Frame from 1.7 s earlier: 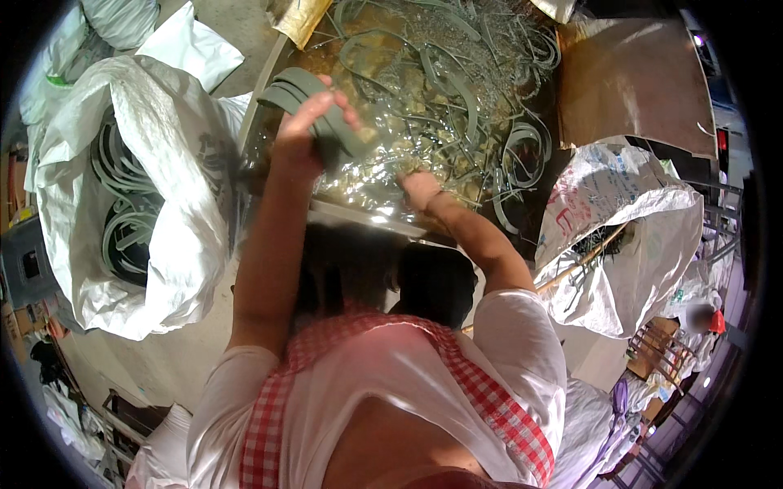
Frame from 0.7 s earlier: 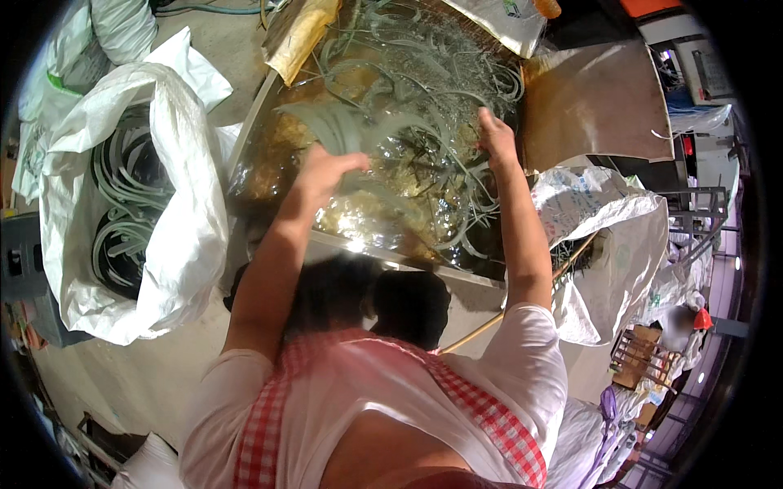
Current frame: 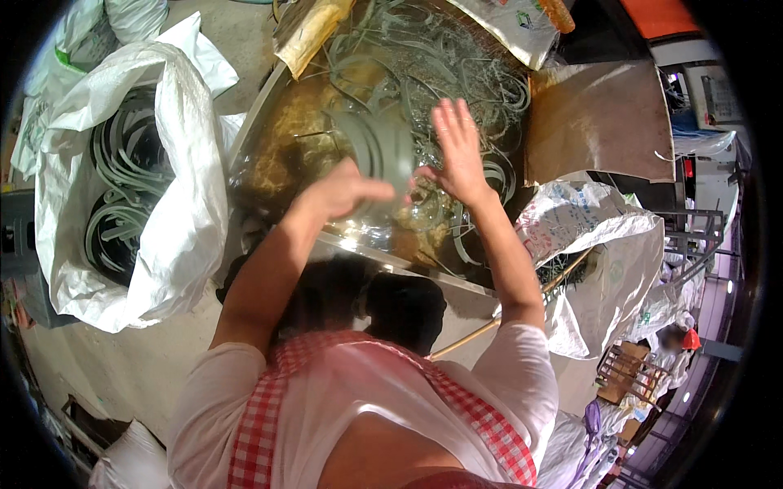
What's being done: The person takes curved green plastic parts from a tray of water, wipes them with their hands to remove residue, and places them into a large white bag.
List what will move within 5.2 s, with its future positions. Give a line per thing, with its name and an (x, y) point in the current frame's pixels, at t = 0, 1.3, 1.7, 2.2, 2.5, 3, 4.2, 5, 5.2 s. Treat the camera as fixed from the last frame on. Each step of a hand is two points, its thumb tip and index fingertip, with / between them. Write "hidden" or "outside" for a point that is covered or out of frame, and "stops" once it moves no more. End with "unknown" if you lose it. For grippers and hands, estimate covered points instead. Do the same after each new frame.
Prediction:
bundle of curved green plastic strips: (379, 147) (368, 89) (358, 83) (405, 107) (396, 149) (44, 172) hidden hidden hidden
left hand: (392, 198)/(411, 172) (356, 129)/(345, 120) (357, 132)/(351, 124) (340, 129)/(329, 96) (282, 183)/(223, 155) unknown
right hand: (420, 157)/(426, 112) (429, 115)/(424, 77) (412, 127)/(400, 113) (427, 177)/(438, 146) (412, 152)/(425, 91) (141, 266)/(119, 203) (410, 149)/(416, 142) (381, 80)/(394, 62) (378, 110)/(380, 107)

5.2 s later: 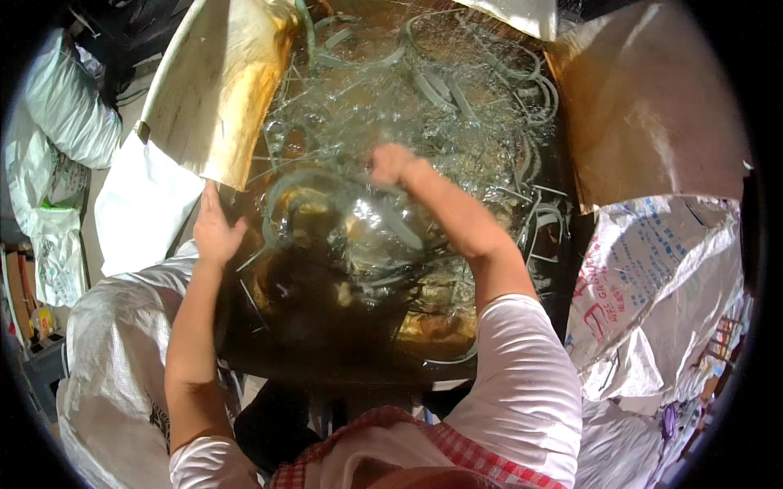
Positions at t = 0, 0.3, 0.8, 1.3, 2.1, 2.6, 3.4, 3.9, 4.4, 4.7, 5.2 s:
bundle of curved green plastic strips: hidden hidden hidden hidden hidden hidden hidden hidden (317, 223) (351, 248) (349, 308)
left hand: (242, 216)/(209, 180) (240, 214)/(210, 176) (240, 212)/(209, 175) (239, 217)/(208, 178) (245, 212)/(215, 180) (331, 285)/(308, 245) (249, 323)/(249, 292) (199, 333)/(197, 300) (247, 318)/(255, 312) (269, 293)/(302, 286) (336, 342)/(343, 308)
right hand: (371, 177)/(374, 167) (343, 257)/(354, 244) (473, 94)/(459, 107) (496, 104)/(493, 107) (415, 140)/(412, 108) (512, 305)/(517, 287) (391, 333)/(400, 315) (329, 289)/(322, 260) (345, 275)/(336, 256) (374, 320)/(374, 279) (459, 306)/(469, 289)

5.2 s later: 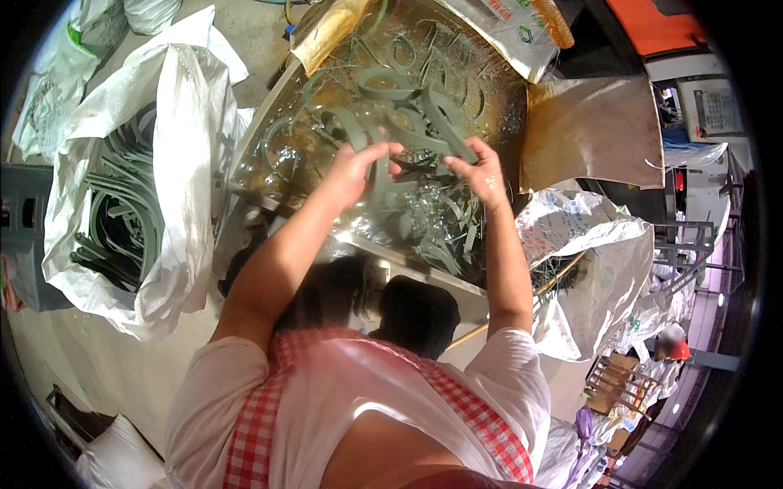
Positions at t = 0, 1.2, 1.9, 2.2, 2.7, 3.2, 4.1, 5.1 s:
bundle of curved green plastic strips: (389, 137) (399, 155) (367, 150) (353, 130) (403, 196) (397, 136) (364, 115) (372, 130)
left hand: (383, 144)/(386, 135) (403, 187)/(410, 176) (394, 194)/(405, 162) (360, 175)/(378, 138) (353, 274)/(398, 248) (405, 190)/(398, 178) (406, 149)/(402, 131) (390, 145)/(400, 122)
right hand: (448, 159)/(456, 151) (408, 139)/(406, 110) (405, 124)/(401, 95) (467, 171)/(451, 180) (468, 139)/(442, 137) (519, 130)/(513, 127) (472, 180)/(478, 165) (456, 144)/(436, 147)

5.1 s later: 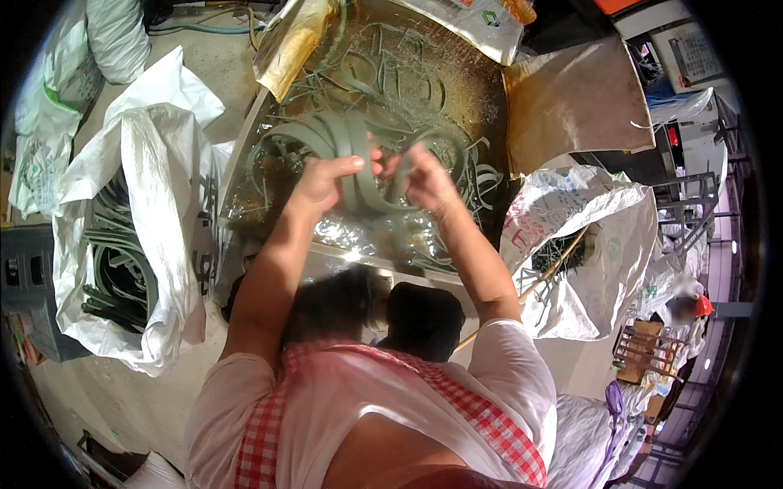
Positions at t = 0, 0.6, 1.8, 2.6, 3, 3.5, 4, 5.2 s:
bundle of curved green plastic strips: (336, 147) (338, 138) (383, 157) (387, 191) (383, 166) (363, 92) (327, 102) (454, 105)
left hand: (355, 159)/(364, 134) (374, 169)/(375, 145) (389, 210)/(406, 173) (366, 234)/(415, 212) (343, 154)/(354, 137) (333, 151)/(317, 130) (337, 152)/(323, 138) (358, 160)/(314, 102)
right hand: (427, 143)/(408, 150) (464, 173)/(464, 163) (410, 148)/(402, 129) (370, 154)/(366, 133) (398, 145)/(392, 136) (398, 144)/(407, 117) (394, 167)/(386, 126) (481, 121)/(460, 99)

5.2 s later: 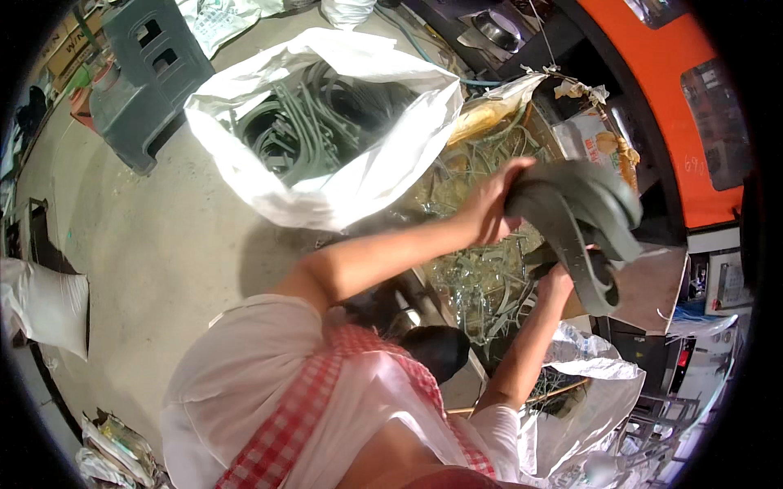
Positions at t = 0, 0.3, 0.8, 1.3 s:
bundle of curved green plastic strips: (575, 220) (599, 141) (262, 104) (297, 121)
large white woven bag: (321, 128) (321, 128) (305, 123) (316, 124)
left hand: (516, 213)/(522, 167) (470, 131)/(451, 37) (201, 105)/(210, 98) (190, 96)/(172, 79)
right hand: (576, 242)/(570, 224) (598, 176)/(590, 144) (313, 112)/(330, 84) (333, 107)/(349, 80)

